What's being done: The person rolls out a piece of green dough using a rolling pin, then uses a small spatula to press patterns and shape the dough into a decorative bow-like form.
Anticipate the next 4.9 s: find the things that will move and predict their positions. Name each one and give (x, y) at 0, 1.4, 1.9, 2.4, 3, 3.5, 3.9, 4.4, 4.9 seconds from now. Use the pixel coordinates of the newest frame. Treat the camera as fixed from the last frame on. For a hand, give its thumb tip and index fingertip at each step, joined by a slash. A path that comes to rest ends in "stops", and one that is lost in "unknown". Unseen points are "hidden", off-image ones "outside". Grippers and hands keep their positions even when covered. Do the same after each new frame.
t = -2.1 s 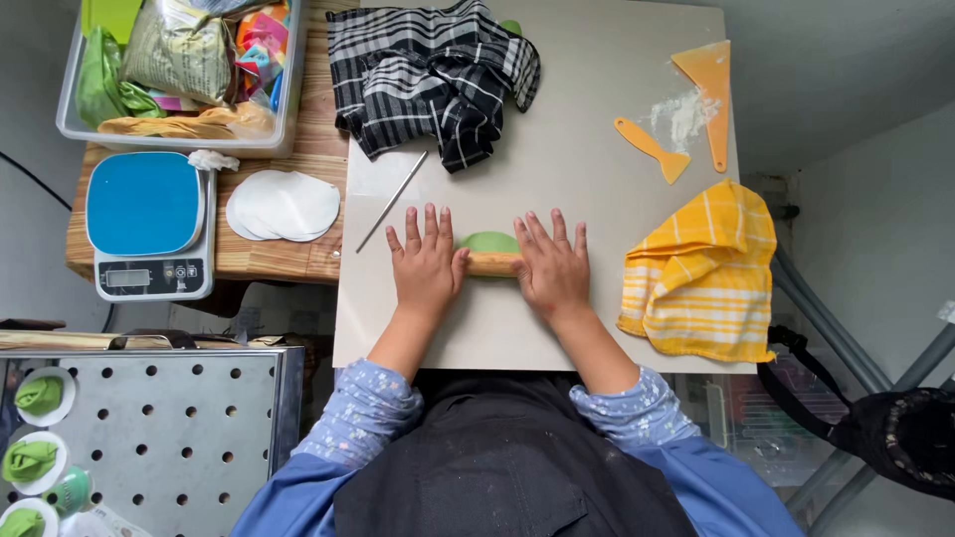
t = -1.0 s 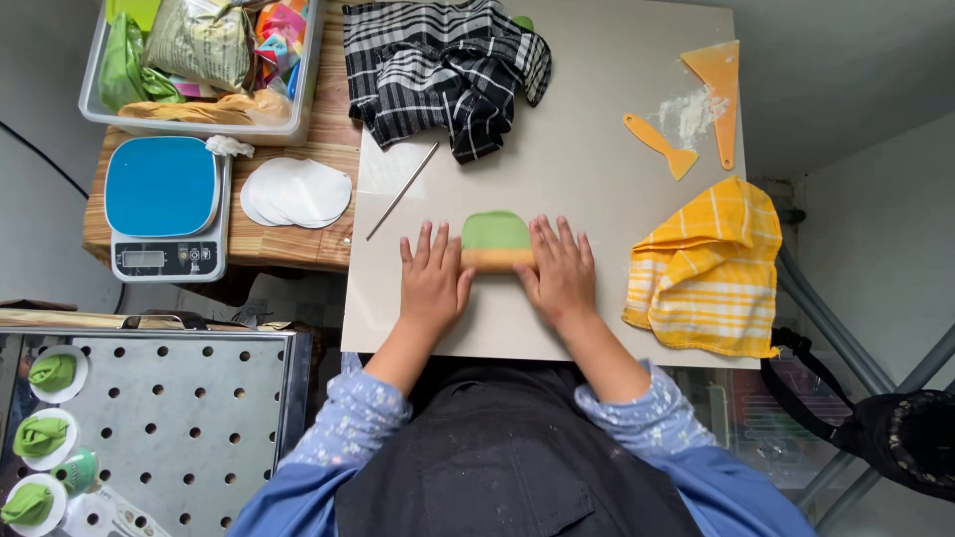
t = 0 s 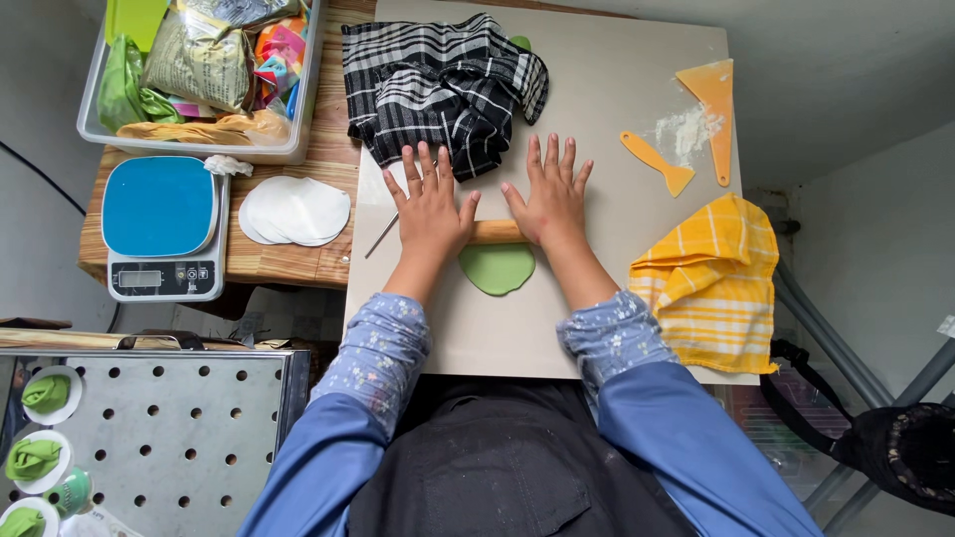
wooden rolling pin: (495, 233) (497, 229) (493, 279) (556, 236) (606, 242) (613, 232) (504, 259) (482, 262) (481, 226)
flat green dough piece: (497, 264) (497, 264) (497, 264) (497, 264) (506, 266) (508, 260) (477, 254) stops
left hand: (478, 192)/(442, 150) (494, 199)/(449, 145) (493, 314)/(460, 258) (469, 243)/(445, 201) (496, 232)/(491, 231) (464, 253)/(462, 218) (419, 261)/(382, 223) (462, 252)/(436, 210) (459, 186)/(429, 142)
right hand: (503, 185)/(534, 139) (501, 187)/(530, 138) (509, 292)/(519, 250) (567, 284)/(588, 250) (607, 286)/(622, 251) (609, 282)/(625, 249) (525, 297)/(541, 261) (488, 267)/(499, 217) (489, 187)/(510, 146)

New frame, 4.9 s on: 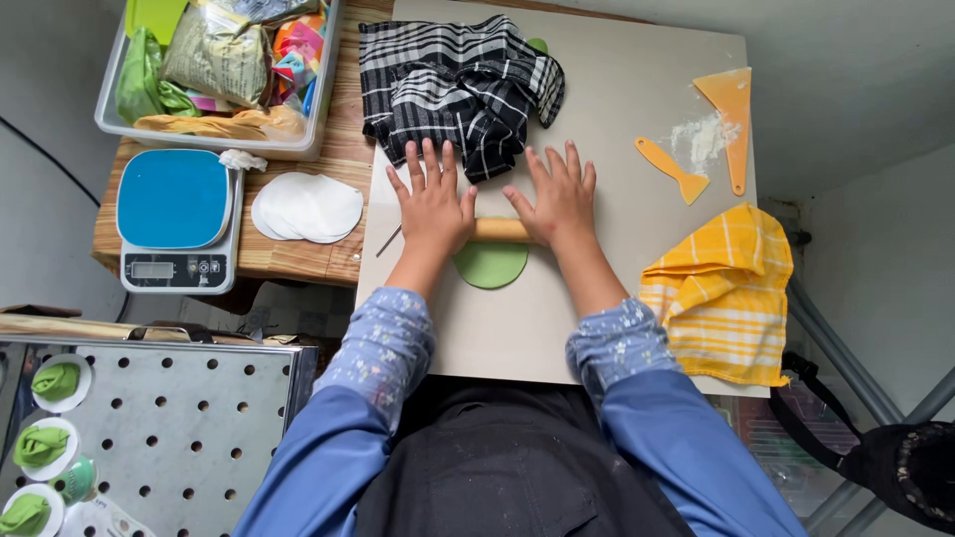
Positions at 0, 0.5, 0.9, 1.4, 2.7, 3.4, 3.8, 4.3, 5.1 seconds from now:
wooden rolling pin: (497, 230) (493, 249) (493, 286) (495, 237) (500, 286) (497, 230) (499, 220) (494, 243) (493, 249)
left hand: (476, 189)/(448, 145) (473, 236)/(454, 199) (477, 314)/(455, 271) (479, 212)/(448, 170) (500, 350)/(463, 284) (496, 217)/(456, 166) (497, 202)/(451, 152) (498, 256)/(461, 198) (497, 274)/(460, 214)
right hand: (506, 191)/(528, 151) (506, 237)/(524, 203) (508, 312)/(533, 261) (503, 196)/(532, 151) (504, 316)/(535, 263) (504, 184)/(535, 148) (503, 167)/(537, 136) (505, 220)/(526, 192) (503, 238)/(526, 201)

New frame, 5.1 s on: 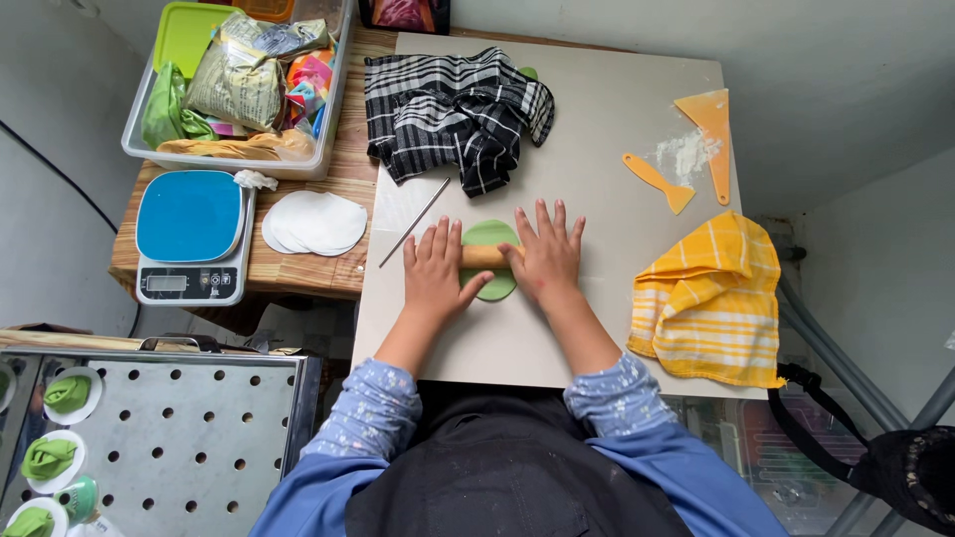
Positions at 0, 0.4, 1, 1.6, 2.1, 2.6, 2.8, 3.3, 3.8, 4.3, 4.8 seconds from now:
wooden rolling pin: (488, 257) (491, 233) (489, 241) (492, 278) (493, 237) (497, 229) (497, 237) (493, 273) (492, 265) (488, 234) (488, 237)
left hand: (492, 279)/(456, 223) (489, 224)/(462, 194) (491, 247)/(461, 204) (494, 330)/(465, 270) (494, 233)/(467, 199) (497, 217)/(464, 188) (496, 232)/(464, 194) (487, 304)/(466, 259) (490, 285)/(462, 240) (487, 229)/(456, 210) (491, 236)/(459, 209)
right hand: (497, 245)/(519, 211) (497, 192)/(522, 172) (501, 210)/(521, 186) (500, 304)/(527, 256) (507, 205)/(531, 174) (509, 190)/(533, 159) (508, 202)/(528, 174) (506, 273)/(525, 237) (501, 254)/(527, 218) (495, 192)/(520, 165) (498, 199)/(520, 173)

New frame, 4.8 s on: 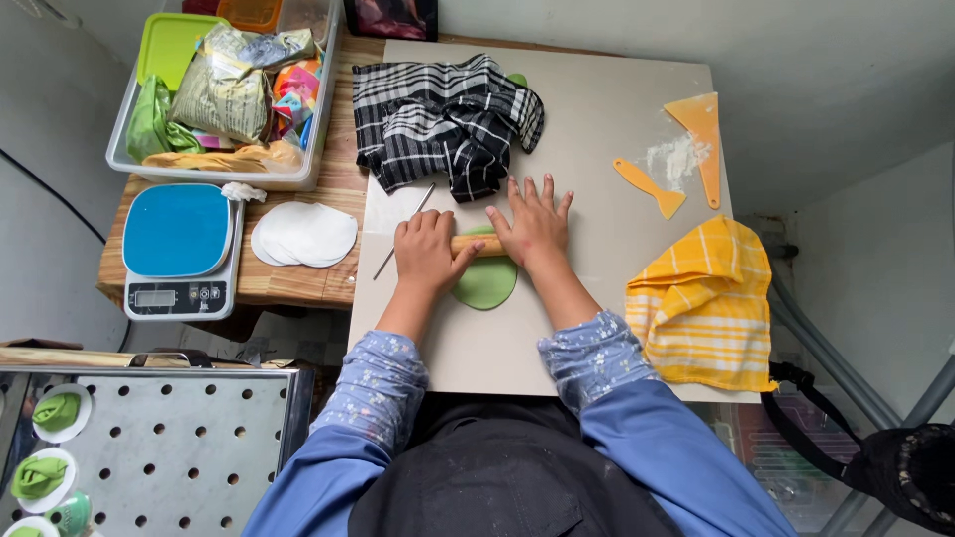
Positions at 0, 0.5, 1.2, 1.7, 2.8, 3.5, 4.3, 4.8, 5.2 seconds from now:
wooden rolling pin: (480, 246) (485, 287) (478, 229) (477, 254) (592, 196) (602, 187) (491, 298) (498, 271) (508, 254)
flat green dough piece: (483, 273) (483, 273) (483, 273) (483, 273) (483, 265) (528, 279) (485, 272) stops
left hand: (483, 245)/(451, 218) (483, 337)/(454, 283) (474, 207)/(441, 196) (471, 267)/(455, 233) (473, 228)/(469, 222) (490, 247)/(490, 241) (464, 271)/(446, 231) (479, 226)/(466, 191) (488, 194)/(455, 153)
right hand: (490, 207)/(511, 180) (499, 305)/(524, 258) (486, 180)/(518, 137) (493, 246)/(506, 214) (587, 246)/(585, 234) (591, 241)/(586, 230) (497, 321)/(511, 290) (518, 265)/(536, 246) (539, 223)/(549, 215)

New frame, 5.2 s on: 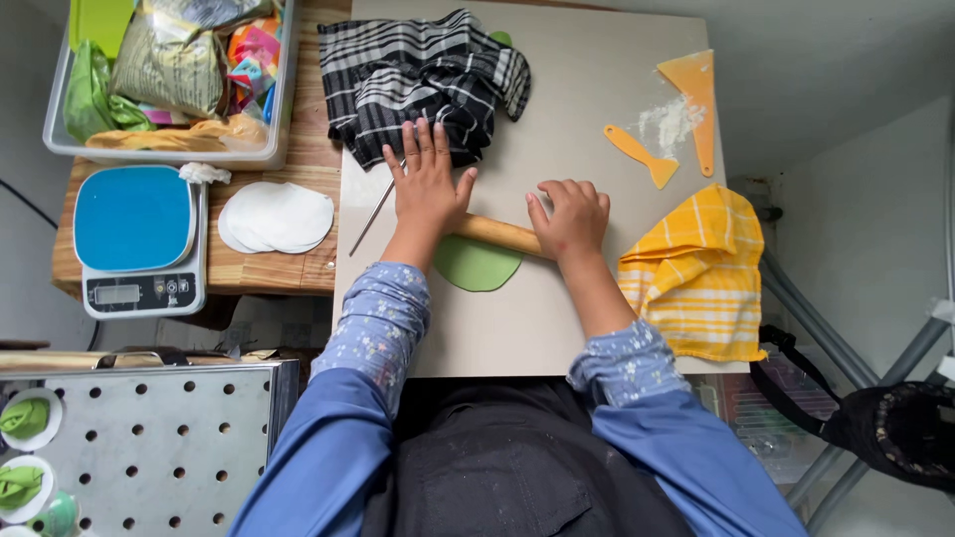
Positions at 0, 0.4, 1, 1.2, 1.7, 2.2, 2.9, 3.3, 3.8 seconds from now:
wooden rolling pin: (498, 234) (488, 260) (481, 242) (483, 226) (480, 225) (488, 274) (567, 224) stops
yellow striped towel: (697, 276) (697, 276) (697, 276) (697, 276) (697, 276) (697, 276) (708, 287) stops
left hand: (476, 172)/(439, 127) (462, 237)/(437, 192) (464, 210)/(440, 165) (473, 188)/(442, 137) (456, 184)/(427, 146) (454, 302)/(416, 256) (475, 327)/(458, 275) (475, 322)/(460, 273) (471, 321)/(450, 270)
right hand: (531, 201)/(541, 192) (516, 256)/(529, 223) (509, 223)/(529, 185) (513, 194)/(530, 153) (507, 196)/(531, 150) (514, 297)/(521, 265) (619, 255)/(619, 243) (669, 273)/(675, 283) (642, 303)/(639, 290)

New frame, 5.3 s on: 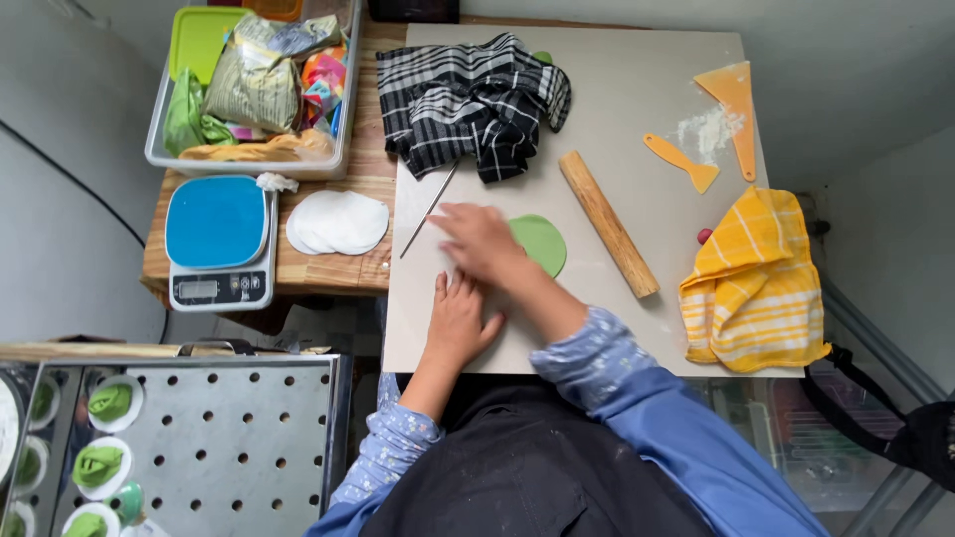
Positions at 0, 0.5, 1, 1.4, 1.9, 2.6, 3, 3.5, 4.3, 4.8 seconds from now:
small orange spatula: (682, 163) (674, 157) (653, 178) (651, 188) (603, 220) (533, 254) (534, 248) (539, 250) (559, 277) (571, 225)
right hand: (441, 246)/(431, 220) (653, 190)/(658, 171) (652, 187)/(663, 175) (648, 196)/(656, 183) (601, 221)/(615, 207) (529, 256)/(537, 229) (532, 250)/(540, 222) (539, 256)/(546, 228) (554, 282)/(559, 263) (563, 224)/(562, 222)

